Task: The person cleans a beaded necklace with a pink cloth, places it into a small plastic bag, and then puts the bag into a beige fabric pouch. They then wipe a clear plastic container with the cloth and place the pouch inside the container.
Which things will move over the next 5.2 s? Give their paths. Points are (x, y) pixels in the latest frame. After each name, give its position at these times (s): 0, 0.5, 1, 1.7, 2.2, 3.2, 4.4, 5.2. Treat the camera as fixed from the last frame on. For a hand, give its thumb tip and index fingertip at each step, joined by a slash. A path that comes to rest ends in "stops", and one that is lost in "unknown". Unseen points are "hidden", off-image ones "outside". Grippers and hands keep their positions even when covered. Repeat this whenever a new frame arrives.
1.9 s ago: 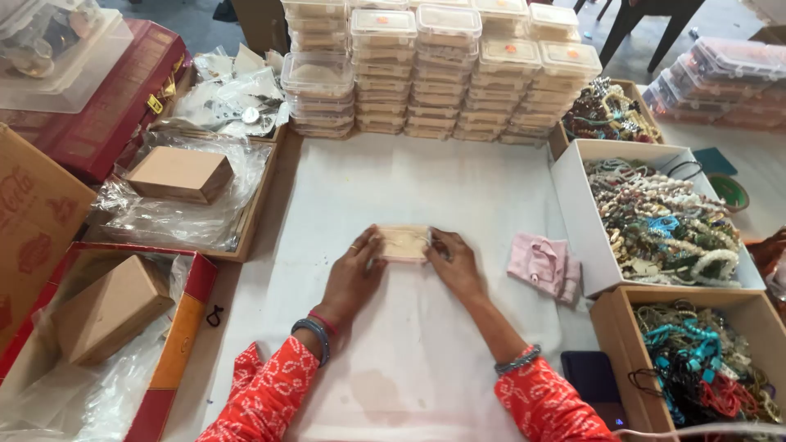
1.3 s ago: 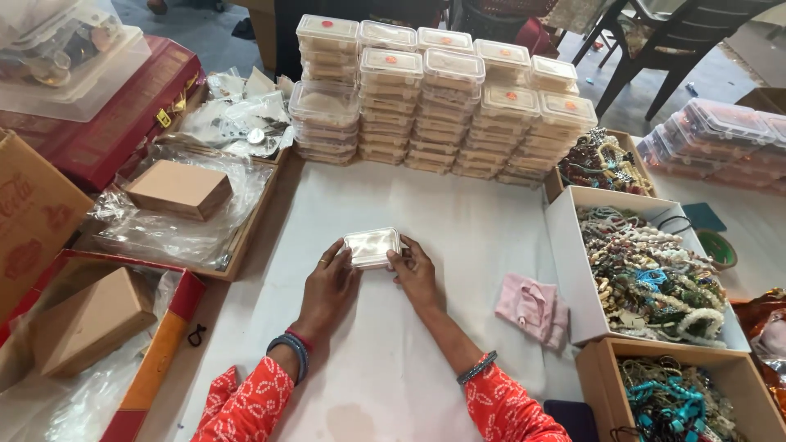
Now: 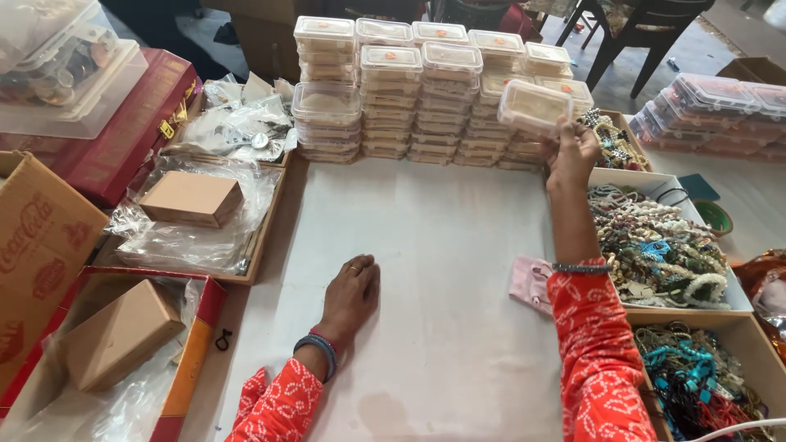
small clear plastic container: (536, 107) (533, 77) (518, 76) (518, 74) hidden hidden hidden hidden
red beaded necklace: (726, 411) (726, 411) (726, 411) (726, 411) (726, 411) (726, 411) outside (681, 367)
right hand: (566, 116)/(566, 124) (561, 79)/(559, 90) (547, 79)/(550, 82) (468, 189)/(466, 182) (392, 325)/(388, 317) (780, 412)/(783, 403) outside outside

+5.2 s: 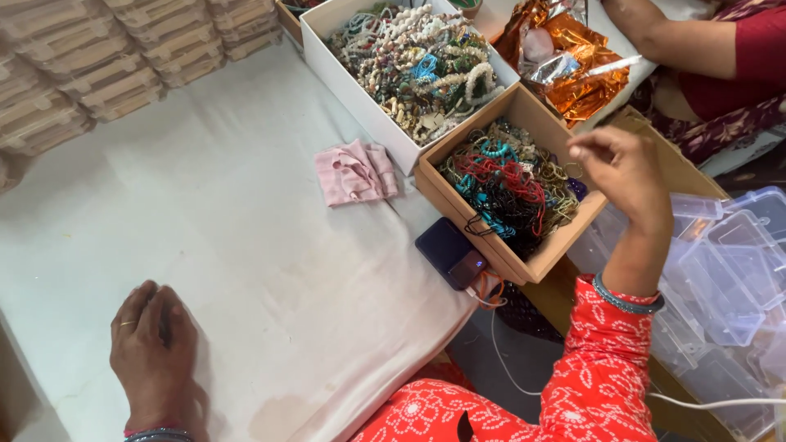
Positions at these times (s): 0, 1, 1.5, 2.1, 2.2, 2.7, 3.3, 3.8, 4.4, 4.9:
thin green beaded necklace: hidden (581, 167) (462, 205) (259, 245) (259, 245) (260, 253) (264, 259) (268, 252) (266, 255) (263, 259)
pink cloth: (356, 172) (356, 172) (356, 172) (338, 181) (339, 175) (314, 180) (307, 179) (318, 176) (316, 177) (302, 194)
left hand: (173, 309)/(166, 292) (171, 307)/(161, 294) (165, 307)/(159, 293) (167, 305)/(158, 291) (198, 304)/(183, 287) (253, 305)/(237, 291) (238, 309)/(225, 296) (235, 311)/(225, 302) (232, 313)/(224, 305) (240, 315)/(223, 313)
right hand: (573, 151)/(570, 141) (593, 163)/(598, 156) (471, 196)/(472, 186) (342, 183)/(343, 150) (342, 195)/(342, 149) (315, 182)/(309, 167) (314, 181)/(305, 165) (319, 185)/(311, 170) (328, 183)/(315, 173) (312, 200)/(297, 189)

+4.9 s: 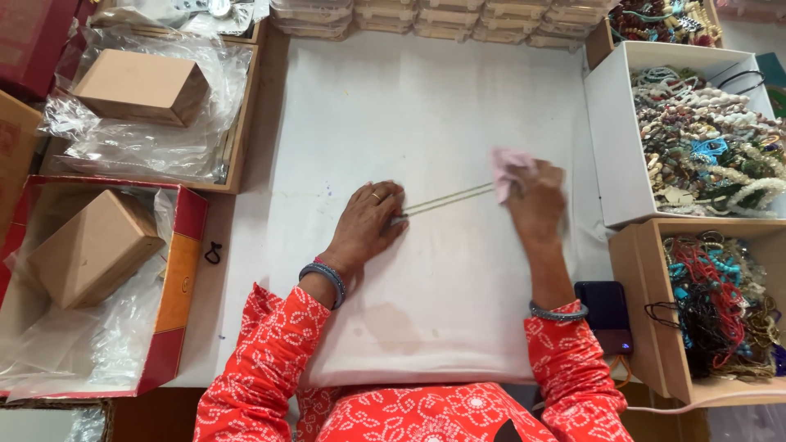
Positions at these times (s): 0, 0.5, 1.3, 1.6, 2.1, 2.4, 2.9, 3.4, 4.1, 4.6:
thin green beaded necklace: (452, 198) (460, 194) (443, 209) (442, 193) (445, 176) (442, 201) (437, 209) (437, 206) (430, 205) (441, 196)
pink cloth: (512, 173) (539, 165) (538, 162) (536, 160) (435, 205) (491, 176) (482, 177) (485, 179) (515, 169) (495, 165)
left hand: (404, 224)/(396, 213) (402, 212)/(404, 200) (467, 162)/(476, 156) (423, 227)/(423, 204) (410, 271)/(418, 245) (407, 265)/(415, 247) (402, 254)/(403, 244) (401, 252)/(400, 244) (394, 236)/(386, 228) (417, 252)/(416, 213)
right hand: (512, 184)/(509, 167) (542, 171)/(544, 155) (539, 166)/(545, 153) (539, 164)/(544, 150) (441, 223)/(431, 210) (492, 187)/(487, 168) (493, 191)/(481, 173) (496, 192)/(486, 178) (520, 180)/(511, 166) (497, 181)/(493, 163)

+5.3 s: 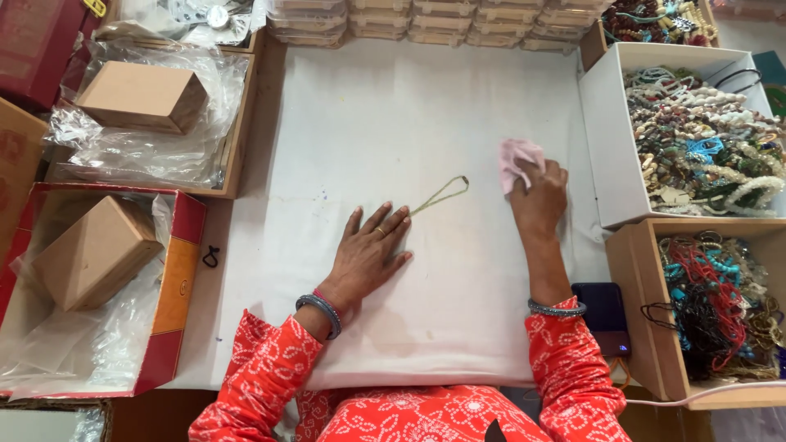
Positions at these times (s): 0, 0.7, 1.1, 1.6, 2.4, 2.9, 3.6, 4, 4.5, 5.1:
thin green beaded necklace: (432, 200) (453, 203) (467, 205) (441, 192) (426, 211) (422, 213) (458, 190) (448, 203) (444, 206) (454, 205)
pink cloth: (519, 163) (521, 167) (525, 166) (535, 159) (463, 182) (456, 185) (414, 209) (512, 166) (556, 166) (559, 185)
left hand: (407, 254)/(406, 219) (465, 182)/(469, 182) (524, 136)/(538, 121) (399, 228)/(399, 225) (398, 254)/(407, 233) (398, 254)/(409, 232) (400, 253)/(408, 233) (396, 244)/(401, 234) (393, 237)/(390, 228) (435, 206)/(437, 193)
right hand: (517, 179)/(514, 163) (519, 180)/(516, 163) (522, 180)/(517, 162) (534, 171)/(534, 153) (471, 199)/(467, 183) (475, 198)/(468, 180) (436, 223)/(416, 211) (521, 182)/(512, 167) (550, 179)/(554, 156) (469, 197)/(470, 192)

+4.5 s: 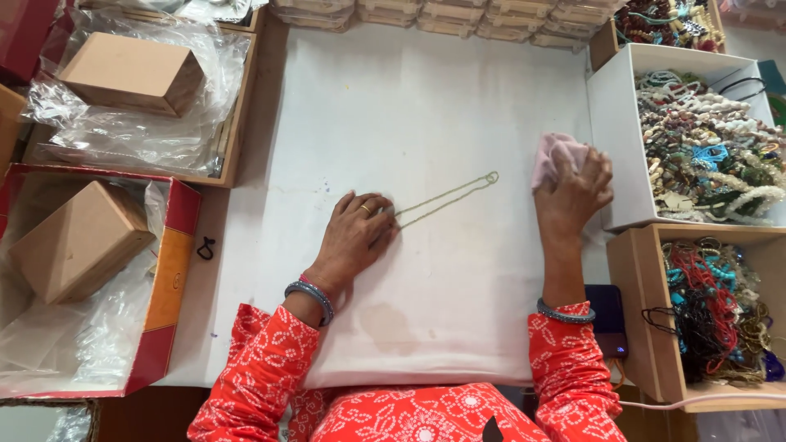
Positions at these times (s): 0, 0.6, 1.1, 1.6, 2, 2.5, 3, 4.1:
thin green beaded necklace: (446, 200) (455, 200) (456, 201) (477, 204) (460, 213) (449, 214) (429, 207) (431, 196)
pink cloth: (559, 163) (560, 184) stops
left hand: (393, 230)/(389, 220) (437, 200)/(439, 187) (435, 189)/(432, 190) (429, 209)/(427, 215) (432, 200)/(436, 210) (437, 206)/(439, 221) (417, 177)/(428, 174) (421, 183)/(435, 172)
right hand: (551, 176)/(556, 154) (469, 192)/(470, 187) (481, 183)/(482, 181) (533, 170)/(536, 164) (442, 217)/(437, 197) (462, 205)/(458, 200) (444, 214)/(443, 207) (441, 217)/(438, 207)

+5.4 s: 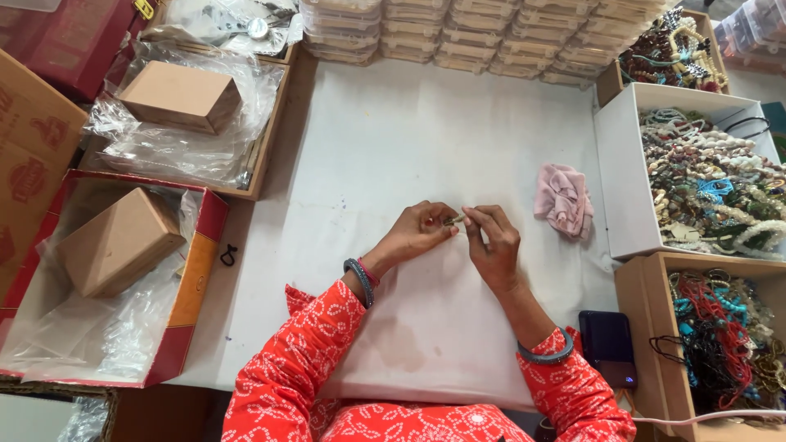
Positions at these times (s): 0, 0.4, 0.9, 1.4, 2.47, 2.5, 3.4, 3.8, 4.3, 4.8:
thin green beaded necklace: (452, 220) (446, 199) (452, 204) (454, 219) (450, 220) (451, 220) (458, 222) stops
left hand: (456, 229)/(453, 217) (433, 193)/(451, 188) (450, 216)/(454, 196) (454, 221)/(457, 222) (451, 225)/(452, 227) (451, 225)/(452, 227) (448, 224)/(448, 224) (446, 216)/(444, 214) (434, 214)/(442, 207) (441, 222)/(446, 216)
right hand: (468, 216)/(465, 207) (464, 219)/(466, 211) (466, 223)/(465, 224) (462, 218)/(465, 210) (457, 229)/(453, 206) (458, 228)/(453, 206) (465, 224)/(464, 222) (459, 219)/(457, 222) (463, 216)/(469, 214) (464, 230)/(470, 216)

